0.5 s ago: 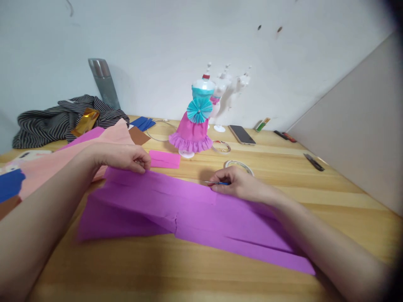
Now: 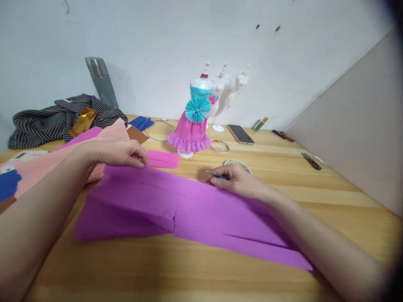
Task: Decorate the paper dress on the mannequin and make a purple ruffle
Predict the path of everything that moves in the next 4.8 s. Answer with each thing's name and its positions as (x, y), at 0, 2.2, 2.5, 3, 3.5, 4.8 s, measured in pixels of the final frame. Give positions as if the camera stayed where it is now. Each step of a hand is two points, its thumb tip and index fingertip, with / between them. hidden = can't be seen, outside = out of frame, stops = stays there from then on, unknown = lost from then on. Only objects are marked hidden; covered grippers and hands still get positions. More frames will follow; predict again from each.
large purple crepe paper sheet: (188, 210) (187, 201) (188, 199) (188, 196) (188, 197) (190, 201)
left hand: (142, 167)/(142, 171) (132, 150)/(133, 151) (131, 148)/(135, 147) (149, 145)/(138, 151) (148, 153)/(139, 149) (148, 165)/(145, 166)
right hand: (209, 181)/(215, 188) (218, 180)/(220, 185) (221, 179)/(220, 183) (220, 178)/(220, 182) (219, 177)/(220, 181) (216, 179)/(219, 184)

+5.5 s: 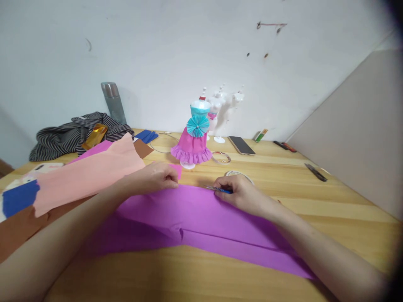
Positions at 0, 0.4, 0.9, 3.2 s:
right hand: (218, 193)/(221, 198) (218, 193)/(221, 198) (217, 192)/(225, 198) (219, 188)/(229, 193)

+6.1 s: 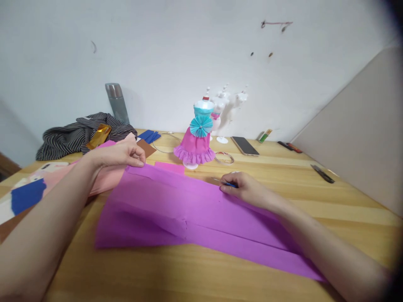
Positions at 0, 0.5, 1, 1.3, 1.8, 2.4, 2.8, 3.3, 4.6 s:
large purple crepe paper sheet: (196, 212) (197, 213) (197, 213) (196, 213) (196, 213) (196, 214) (196, 214) (197, 216) (205, 219)
blue-handled thread snips: (227, 183) (227, 184) (227, 184) (227, 184) (227, 184) (227, 185) (227, 185) (228, 185) (231, 190)
left hand: (145, 166)/(142, 168) (141, 167)/(141, 169) (139, 168)/(144, 170) (140, 165)/(144, 165) (140, 169)/(138, 168) (148, 164)/(151, 159) (175, 178)/(173, 182) (173, 177)/(167, 183) (179, 190)/(187, 184)
right hand: (219, 187)/(231, 193) (219, 187)/(232, 193) (220, 188)/(232, 193) (219, 188)/(229, 194) (219, 188)/(230, 193) (220, 188)/(231, 194) (220, 189)/(226, 196) (222, 189)/(232, 196) (227, 194)/(233, 202)

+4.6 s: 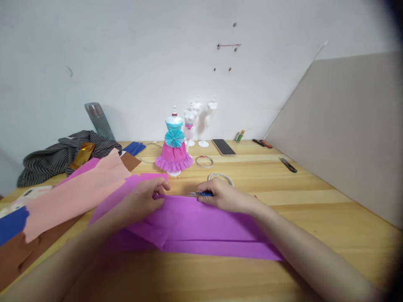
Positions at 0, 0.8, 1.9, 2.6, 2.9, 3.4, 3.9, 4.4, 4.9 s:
blue-handled thread snips: (203, 194) (207, 188) (196, 189) (195, 189) (196, 188) (195, 190) (195, 190) (195, 191) (193, 193)
left hand: (158, 200)/(165, 194) (176, 201)/(169, 206) (172, 199)/(164, 204) (172, 201)/(166, 205) (171, 200)/(167, 205) (172, 202)/(167, 206) (172, 202)/(168, 207) (172, 202)/(168, 207) (174, 205)/(168, 210)
right hand: (199, 198)/(204, 204) (200, 195)/(195, 193) (195, 193)/(190, 185) (195, 192)/(190, 186) (196, 192)/(190, 186) (194, 194)/(190, 188) (195, 194)/(193, 191) (194, 195)/(192, 190) (192, 198)/(188, 192)

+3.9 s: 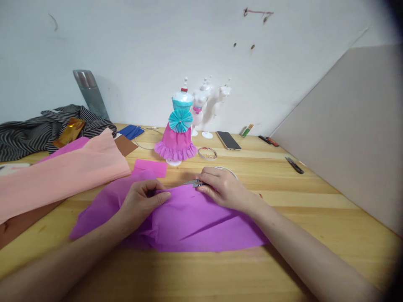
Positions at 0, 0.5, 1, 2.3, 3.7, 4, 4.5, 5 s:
blue-handled thread snips: (198, 182) (197, 183) (195, 186) (194, 187) (188, 190) (189, 189) (184, 191) (184, 192)
left hand: (171, 194)/(165, 199) (171, 195)/(165, 200) (172, 198)/(165, 203) (173, 199)/(165, 204) (173, 200)/(168, 204) stops
right hand: (198, 187)/(194, 183) (196, 188)/(193, 182) (195, 191)/(190, 184) (195, 193)/(190, 187) (199, 191)/(187, 189) (200, 191)/(186, 189) (194, 192)/(182, 190) (193, 192)/(182, 190)

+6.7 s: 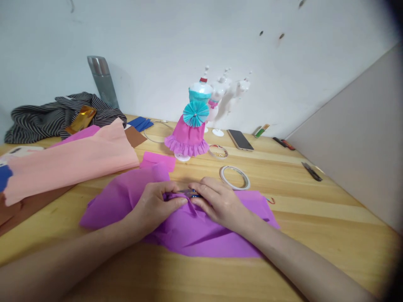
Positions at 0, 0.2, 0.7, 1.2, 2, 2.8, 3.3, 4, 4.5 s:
blue-handled thread snips: (192, 194) (192, 194) (193, 194) (194, 195) (209, 191) (212, 188) (214, 189) (216, 184) (210, 187)
right hand: (193, 200)/(190, 189) (193, 199)/(190, 188) (195, 200)/(191, 188) (197, 198)/(191, 189) (200, 202)/(195, 197) (207, 198)/(200, 195) (204, 197)/(200, 194) (215, 187)/(206, 179) (210, 191)/(202, 182)

